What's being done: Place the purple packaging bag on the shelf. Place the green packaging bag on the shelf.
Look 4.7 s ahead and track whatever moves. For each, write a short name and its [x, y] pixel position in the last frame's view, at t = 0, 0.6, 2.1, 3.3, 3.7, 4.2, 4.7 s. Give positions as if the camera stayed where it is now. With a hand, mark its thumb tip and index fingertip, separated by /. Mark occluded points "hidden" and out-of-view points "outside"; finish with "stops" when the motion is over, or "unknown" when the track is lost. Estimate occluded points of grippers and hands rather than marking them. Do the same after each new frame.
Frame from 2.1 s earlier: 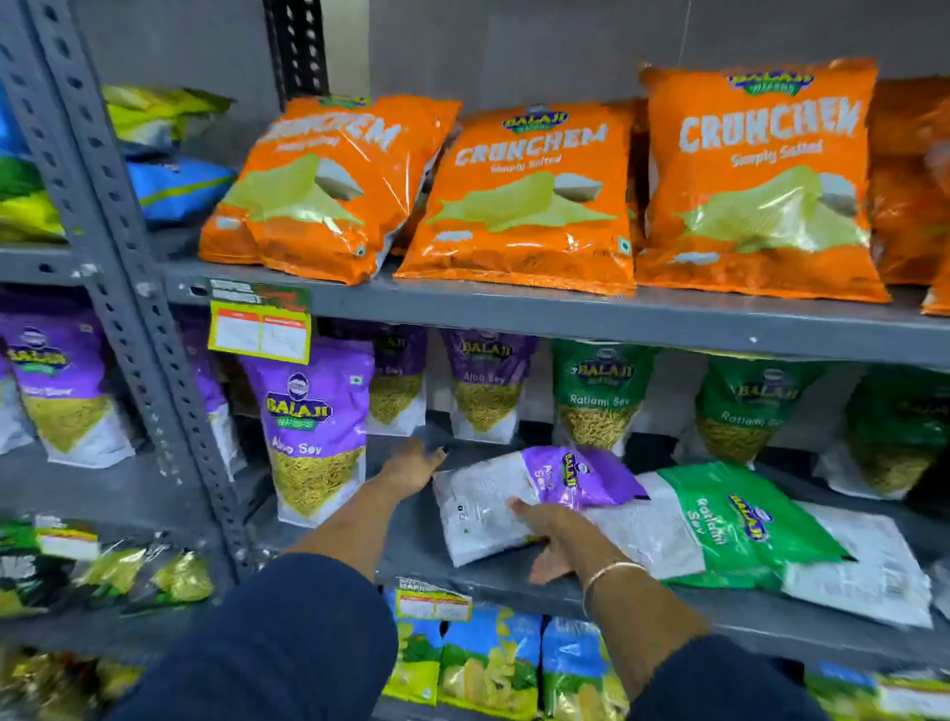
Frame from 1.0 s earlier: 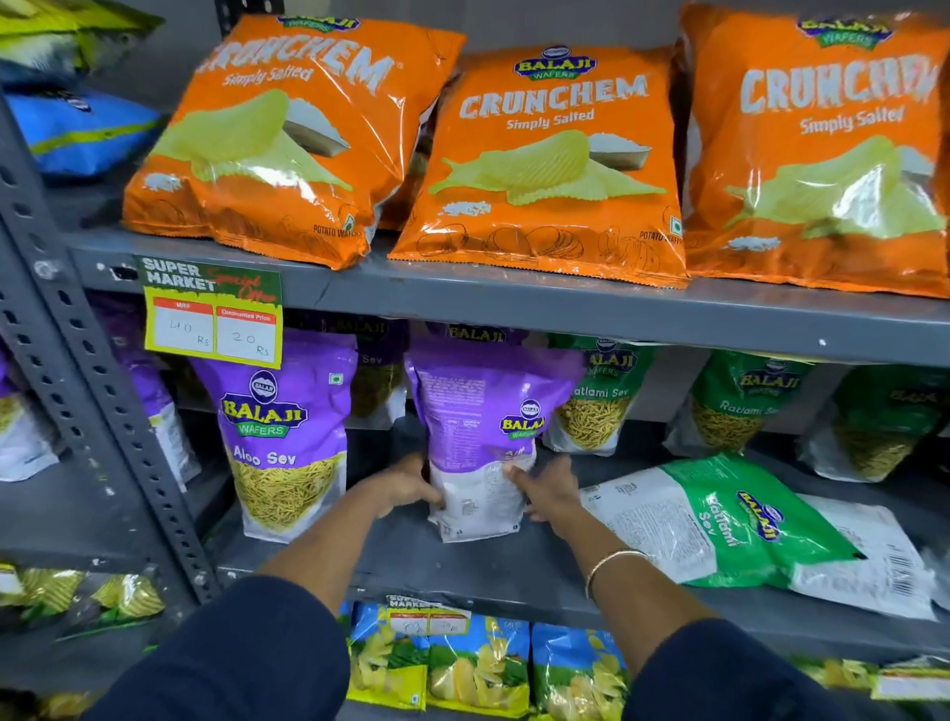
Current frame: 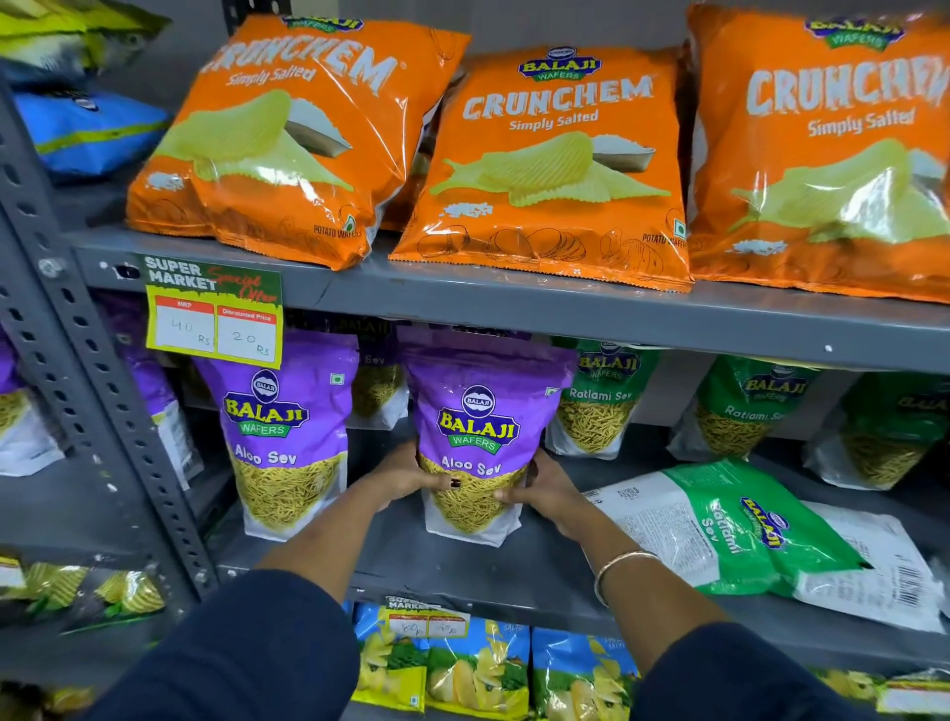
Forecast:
green Ratlami Sev pouch: [720, 529] [688, 532] [633, 493] [643, 487] stops
green Ratlami Sev pouch: [864, 565] [864, 565] [864, 565] [843, 559] [865, 554] [911, 567] [885, 491]
left hand: [460, 491]/[450, 445] [599, 495]/[590, 506] [572, 545]/[586, 533] [602, 568]/[569, 548] [824, 558]/[761, 576] [825, 556]/[825, 569] [816, 524]/[766, 466]
right hand: [495, 503]/[508, 456] [662, 553]/[706, 603] [617, 579]/[671, 536] [731, 556]/[731, 509] [845, 513]/[838, 501] [845, 564]/[823, 549] [839, 542]/[843, 489]

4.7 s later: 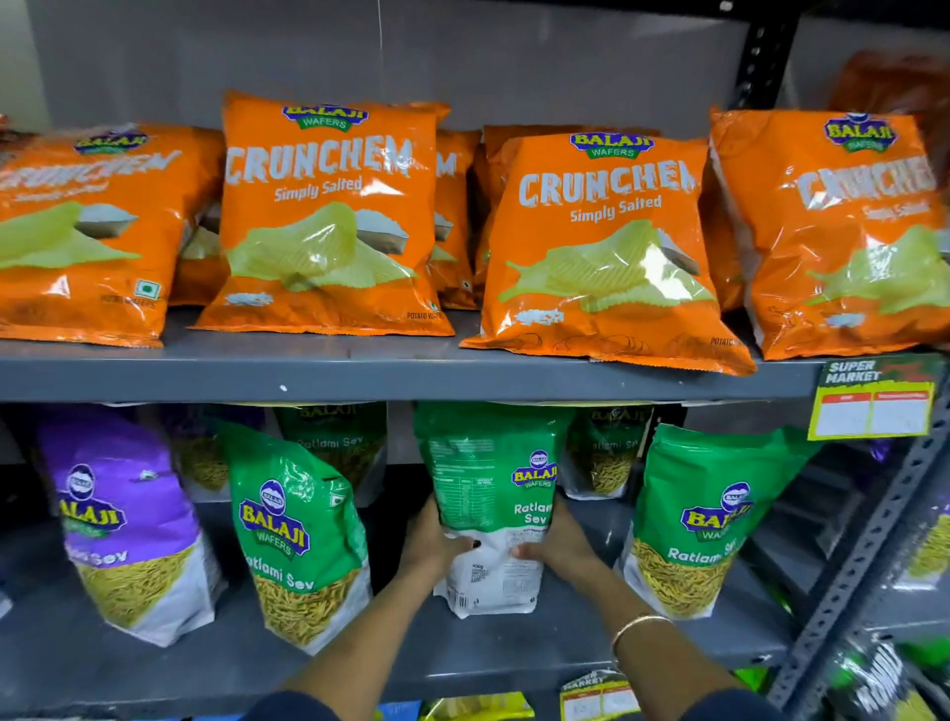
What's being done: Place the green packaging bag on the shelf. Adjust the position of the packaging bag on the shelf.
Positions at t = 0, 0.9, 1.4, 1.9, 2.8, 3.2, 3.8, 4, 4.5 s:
green Ratlami Sev pouch: [297, 535] [297, 535] [297, 535] [297, 535] [297, 535] [314, 536] [292, 537] [303, 541] [317, 540]
green Ratlami Sev pouch: [493, 505] [526, 499] [526, 504] [512, 529] [531, 527] stops
left hand: [480, 546]/[455, 493] [496, 550]/[473, 508] [515, 564]/[482, 501] [505, 600]/[481, 551] [515, 617]/[470, 556] [263, 636]/[242, 632] [287, 630]/[297, 547] [277, 651]/[293, 552] [258, 650]/[235, 633]
right hand: [511, 558]/[536, 505] [555, 558]/[563, 529] [534, 552]/[549, 519] [536, 490]/[542, 469] [548, 649]/[569, 634] [332, 634]/[380, 579] [351, 459]/[351, 451] [332, 534]/[362, 502] [311, 683]/[338, 698]

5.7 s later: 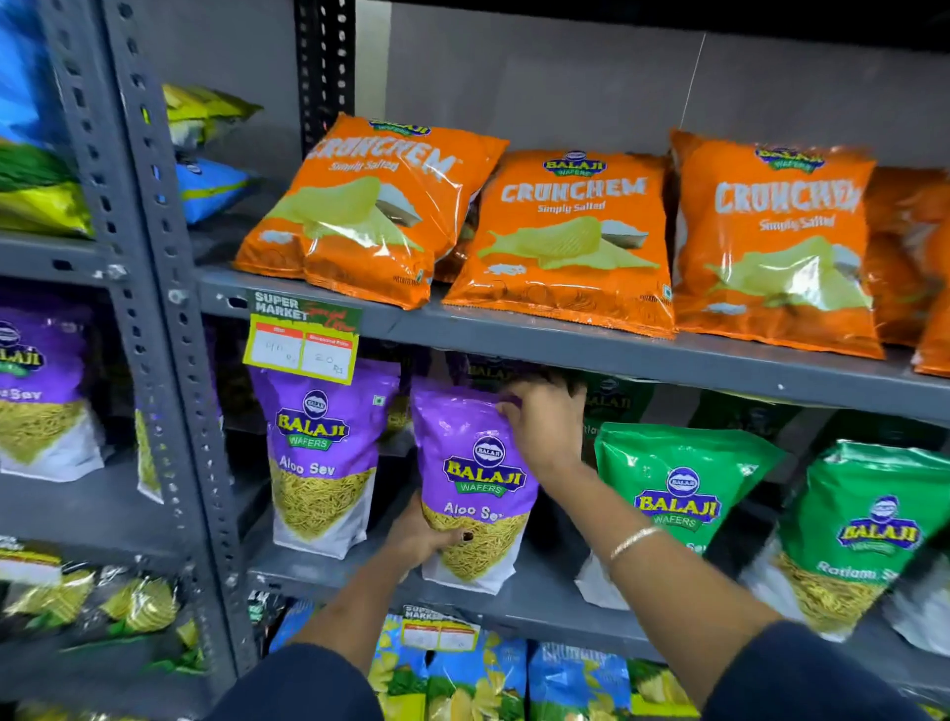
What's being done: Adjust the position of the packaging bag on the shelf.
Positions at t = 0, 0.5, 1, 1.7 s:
left hand: [479, 542]/[438, 494] [473, 556]/[436, 503] [551, 588]/[515, 532] [648, 601]/[596, 553]
right hand: [498, 416]/[506, 399] [484, 547]/[516, 512] [635, 620]/[660, 635] [691, 602]/[704, 588]

